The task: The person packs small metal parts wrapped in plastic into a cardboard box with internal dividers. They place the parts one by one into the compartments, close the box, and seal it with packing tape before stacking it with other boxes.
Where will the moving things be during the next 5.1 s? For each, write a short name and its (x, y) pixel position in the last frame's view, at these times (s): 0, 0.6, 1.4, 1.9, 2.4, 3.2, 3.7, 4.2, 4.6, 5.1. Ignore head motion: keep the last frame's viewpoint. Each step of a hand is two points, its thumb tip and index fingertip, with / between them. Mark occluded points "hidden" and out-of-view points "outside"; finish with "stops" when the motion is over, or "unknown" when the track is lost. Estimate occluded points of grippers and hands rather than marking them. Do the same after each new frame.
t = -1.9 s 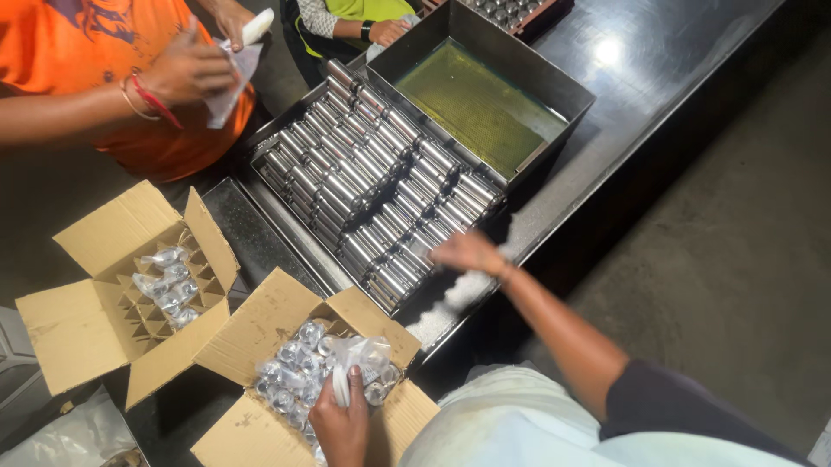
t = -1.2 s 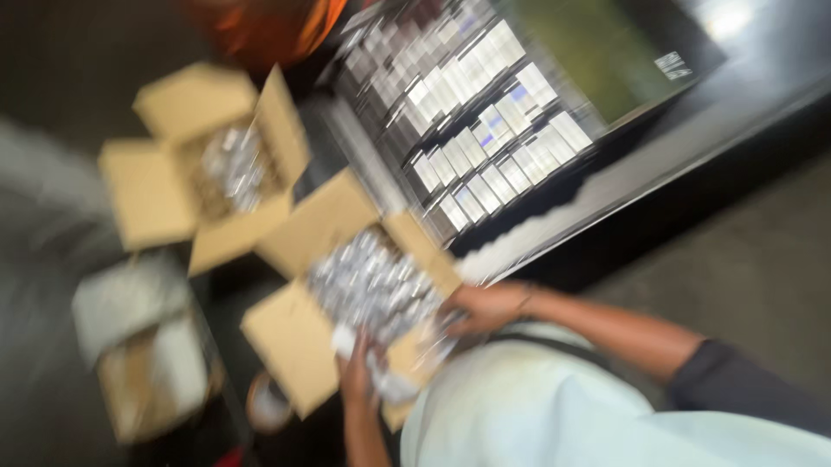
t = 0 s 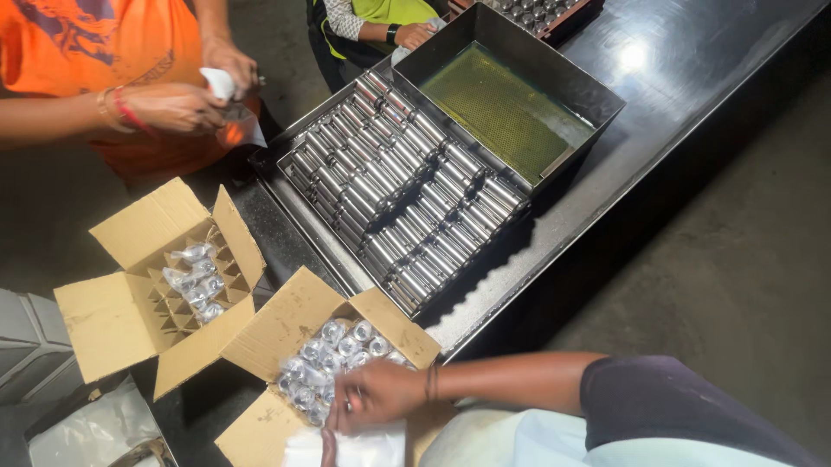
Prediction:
bundle of small white plastic bags: (340, 448) (354, 396) (362, 407) (369, 409) (369, 466) outside outside outside (307, 466) outside
shiny cylindrical metal pin: hidden hidden (496, 216) (409, 368) (390, 416) (368, 319) (326, 341) hidden hidden hidden
small clear plastic bag: (364, 444) (376, 377) (388, 369) (391, 361) (390, 418) (368, 319) (326, 341) hidden hidden hidden
left hand: (345, 418)/(345, 404) (373, 378)/(368, 377) (379, 391)/(372, 394) (387, 388)/(390, 389) (349, 434)/(359, 429) outside (335, 455)/(341, 461) (313, 449)/(314, 459) (310, 449)/(313, 455) (297, 450)/(299, 458)
right hand: (353, 417)/(349, 401) (387, 388)/(373, 368) (490, 235)/(499, 223) (431, 365)/(423, 364) (411, 413)/(397, 397) (358, 320)/(359, 310) (312, 332)/(321, 331) (296, 361)/(299, 358) (300, 351)/(299, 344) (275, 357)/(277, 353)

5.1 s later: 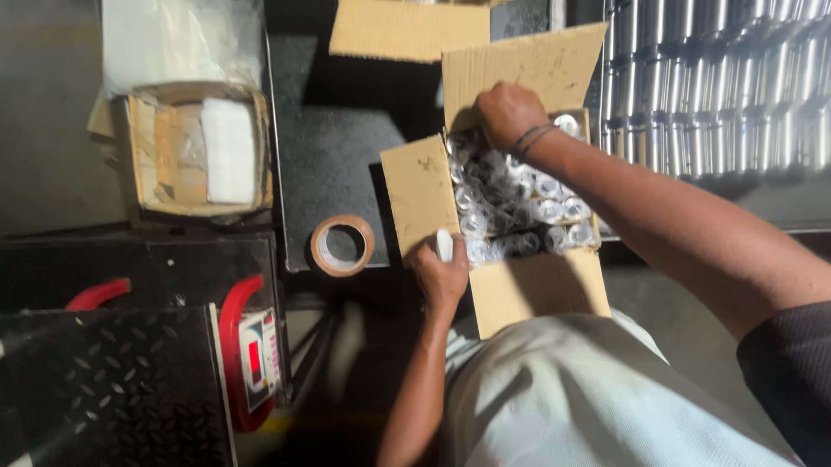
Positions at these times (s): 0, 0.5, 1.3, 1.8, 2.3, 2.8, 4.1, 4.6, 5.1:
white Bajaj Motors cardboard box full of parts: (519, 192) (508, 202) (471, 257) (482, 275) (498, 255) (491, 264) (473, 261) (475, 271) (470, 250)
roll of brown packing tape: (341, 245) (341, 245) (341, 245) (341, 245) (341, 245) (341, 245) (498, 216) (491, 258) (494, 234)
bundle of small white plastic bags: (444, 245) (442, 306) (382, 302) (397, 263) (486, 281) (472, 284) (439, 312) (443, 328) (432, 304)
left hand: (460, 234)/(453, 240) (456, 307)/(444, 301) (426, 313)/(387, 290) (448, 284)/(362, 238) (509, 248)/(507, 216) (509, 262)/(516, 229) (473, 288)/(469, 269) (498, 307)/(472, 295) (490, 305)/(472, 272)
right hand: (486, 118)/(489, 114) (489, 265)/(490, 206) (533, 329)/(551, 318) (546, 289)/(544, 255) (538, 305)/(546, 262) (660, 248)/(633, 252) (517, 246)/(501, 235) (506, 298)/(502, 281) (560, 309)/(557, 293)

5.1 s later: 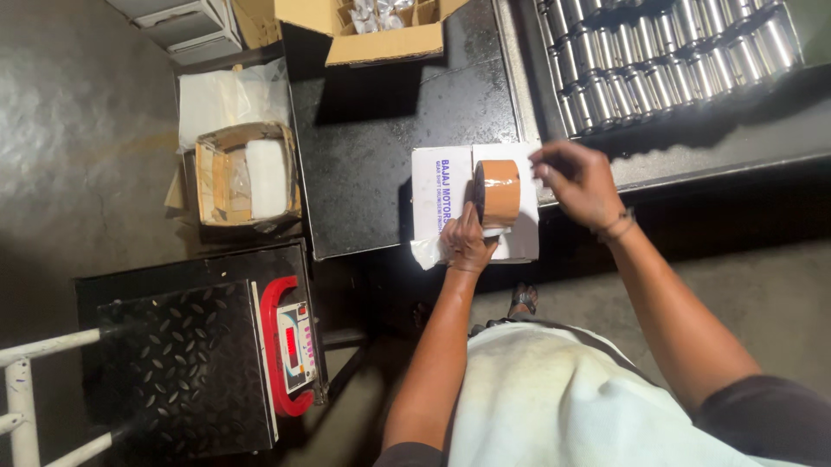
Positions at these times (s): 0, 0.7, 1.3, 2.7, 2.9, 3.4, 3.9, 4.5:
white Bajaj Motors cardboard box full of parts: (475, 204) (451, 205) (445, 201) (449, 204) (447, 205) (453, 209) (456, 206) (461, 201)
roll of brown packing tape: (497, 192) (472, 192) (455, 191) (461, 187) (466, 186) (462, 168) (465, 198) (470, 178)
bundle of small white plastic bags: (444, 246) (430, 244) (424, 251) (421, 250) (421, 251) (426, 248) (424, 241) (426, 232)
left hand: (498, 241)/(473, 208) (478, 232)/(473, 212) (479, 229)/(455, 204) (477, 235)/(457, 220) (476, 228)/(459, 215) (477, 226)/(451, 198) (489, 211)/(444, 196) (489, 198)/(447, 188)
right hand: (532, 174)/(524, 158) (508, 216)/(506, 198) (498, 211)/(502, 204) (468, 311)/(462, 301) (485, 241)/(498, 206) (471, 157)/(473, 142) (446, 103)/(457, 100) (454, 147)/(465, 143)

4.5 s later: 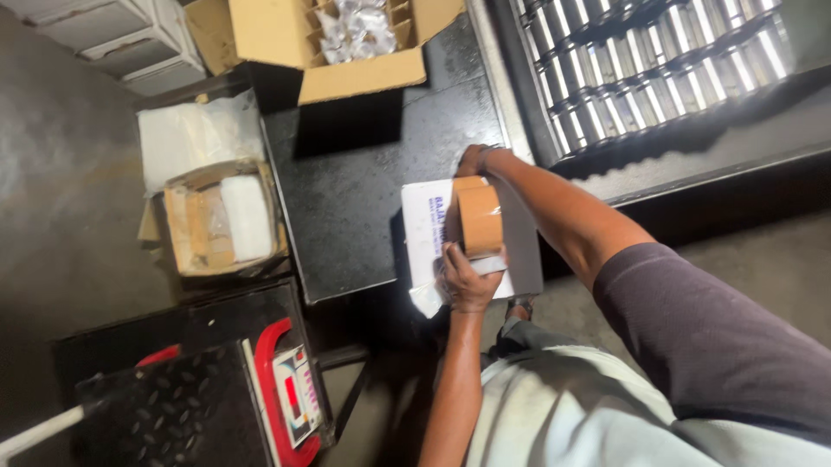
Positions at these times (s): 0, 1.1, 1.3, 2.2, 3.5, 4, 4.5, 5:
white Bajaj Motors cardboard box full of parts: (470, 241) (462, 237) (470, 238) (471, 236) (298, 304) (222, 327) (204, 310) (299, 351)
roll of brown packing tape: (478, 221) hidden hidden (430, 347) (320, 208) (320, 208) hidden hidden
bundle of small white plastic bags: (444, 288) hidden hidden (366, 389) hidden (310, 405) (190, 384) (430, 351)
left hand: (503, 250)/(461, 243) (478, 285)/(463, 277) (485, 306)/(470, 306) (378, 376)/(381, 379) (330, 373)/(316, 376) (301, 393)/(304, 389) (186, 376)/(174, 386) (374, 350)/(368, 350)
right hand: (460, 192)/(469, 184) (414, 190)/(423, 173) (452, 308)/(460, 288) (424, 364)/(418, 338) (263, 203)/(263, 220) (232, 252)/(237, 246) (175, 233)/(180, 247) (244, 353)/(254, 360)

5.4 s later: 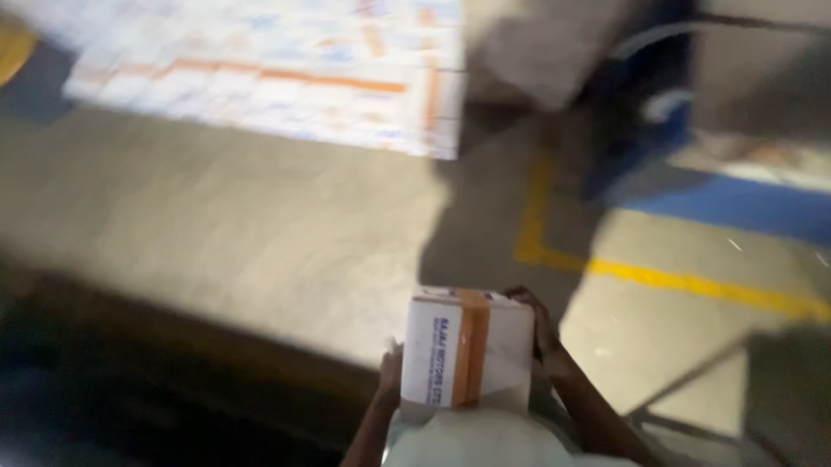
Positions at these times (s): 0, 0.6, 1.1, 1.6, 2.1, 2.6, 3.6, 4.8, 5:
white Bajaj Motors cardboard box full of parts: (467, 353) (314, 209) (220, 103) (80, 52) (93, 7) (81, 6) hidden hidden hidden
bundle of small white plastic bags: (392, 345) (288, 274) (231, 193) (208, 149) (188, 111) (170, 76) (390, 80) (733, 357) (822, 466)
left hand: (410, 351)/(416, 347) (293, 259)/(304, 249) (257, 170)/(251, 173) (132, 158)/(159, 161) (171, 39)/(178, 45) (161, 69)/(175, 76) (377, 100)/(379, 100) (737, 405)/(732, 385) outside
right hand: (520, 304)/(506, 301) (318, 148)/(309, 161) (225, 65)/(223, 78) (90, 31)/(96, 51) (118, 9)/(120, 15) (96, 39)/(103, 46) (244, 171)/(248, 175) outside outside

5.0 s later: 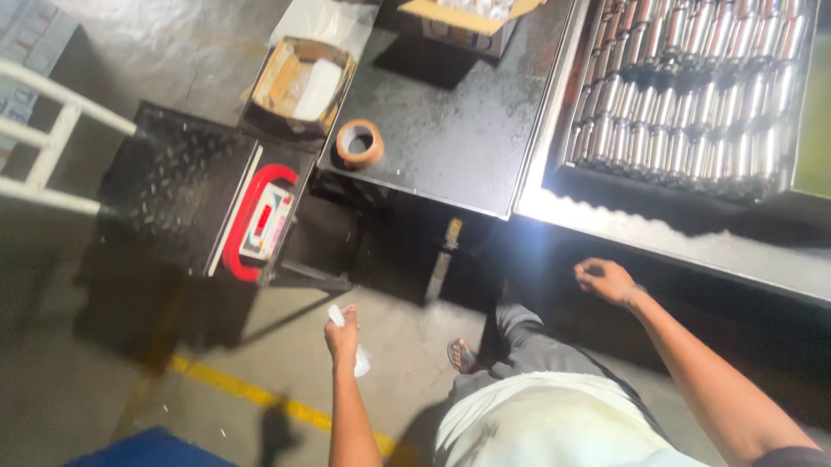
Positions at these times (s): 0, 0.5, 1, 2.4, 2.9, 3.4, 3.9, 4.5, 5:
partly filled cardboard box with dividers: (470, 16) outside (472, 4) (486, 162) (487, 164) (487, 154) (487, 161) (492, 156) (493, 157)
bundle of small white plastic bags: (345, 337) hidden hidden (406, 183) (409, 181) (396, 166) (416, 175) (418, 162) (426, 155)
left hand: (353, 302)/(354, 304) (403, 310)/(399, 326) (370, 284)/(365, 296) (429, 209)/(417, 148) (430, 210)/(418, 149) (427, 175)/(414, 150) (426, 177)/(433, 172) (447, 172)/(442, 163) (440, 153)/(448, 154)
right hand: (571, 272)/(570, 271) (488, 25)/outside (469, 57)/(503, 11) (525, 136)/(547, 127) (528, 130)/(534, 130) (536, 135)/(544, 123) (528, 166)/(530, 159) stops

